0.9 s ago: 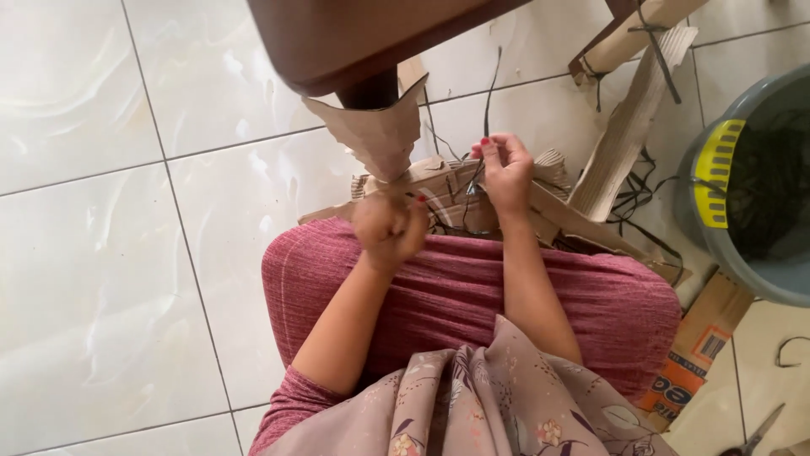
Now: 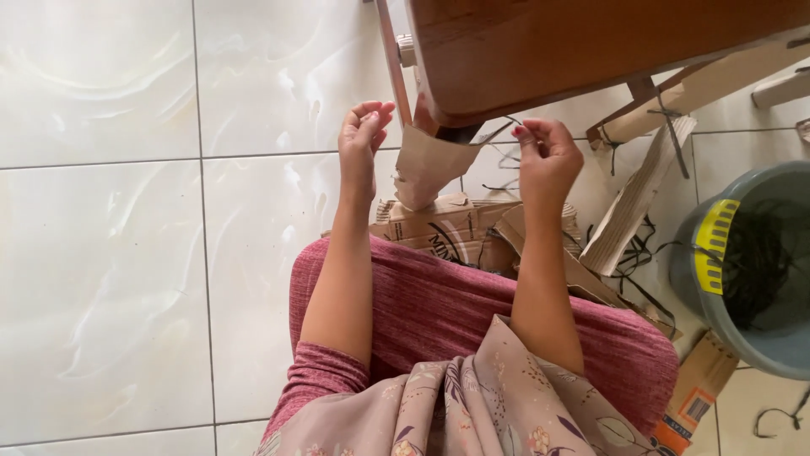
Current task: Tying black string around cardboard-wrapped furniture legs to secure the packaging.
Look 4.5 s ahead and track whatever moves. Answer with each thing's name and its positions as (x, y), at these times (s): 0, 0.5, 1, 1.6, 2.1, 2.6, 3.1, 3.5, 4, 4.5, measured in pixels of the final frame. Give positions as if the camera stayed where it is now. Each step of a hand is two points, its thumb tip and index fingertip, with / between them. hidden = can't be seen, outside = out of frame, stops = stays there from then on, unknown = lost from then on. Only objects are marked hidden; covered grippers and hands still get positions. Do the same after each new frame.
black string: (511, 120) (492, 129) (394, 101) (391, 112) (410, 140) (427, 151) (448, 169) (474, 167) (485, 155) (457, 162)
left hand: (374, 112)/(377, 105) (403, 115)/(397, 87) (353, 103)/(364, 89) (345, 138)/(322, 108) (415, 171)/(407, 158) (455, 187)/(453, 199) (432, 171)/(436, 165) (455, 152)/(458, 163) (461, 159)/(468, 167) (451, 158)/(454, 157)
right hand: (520, 126)/(524, 121) (484, 116)/(487, 113) (510, 133)/(512, 123) (464, 172)/(478, 165) (419, 151)/(465, 159) (447, 188)/(469, 169) (449, 174)/(449, 172) (493, 162)/(506, 144) (444, 196)/(440, 197) (464, 160)/(461, 164)

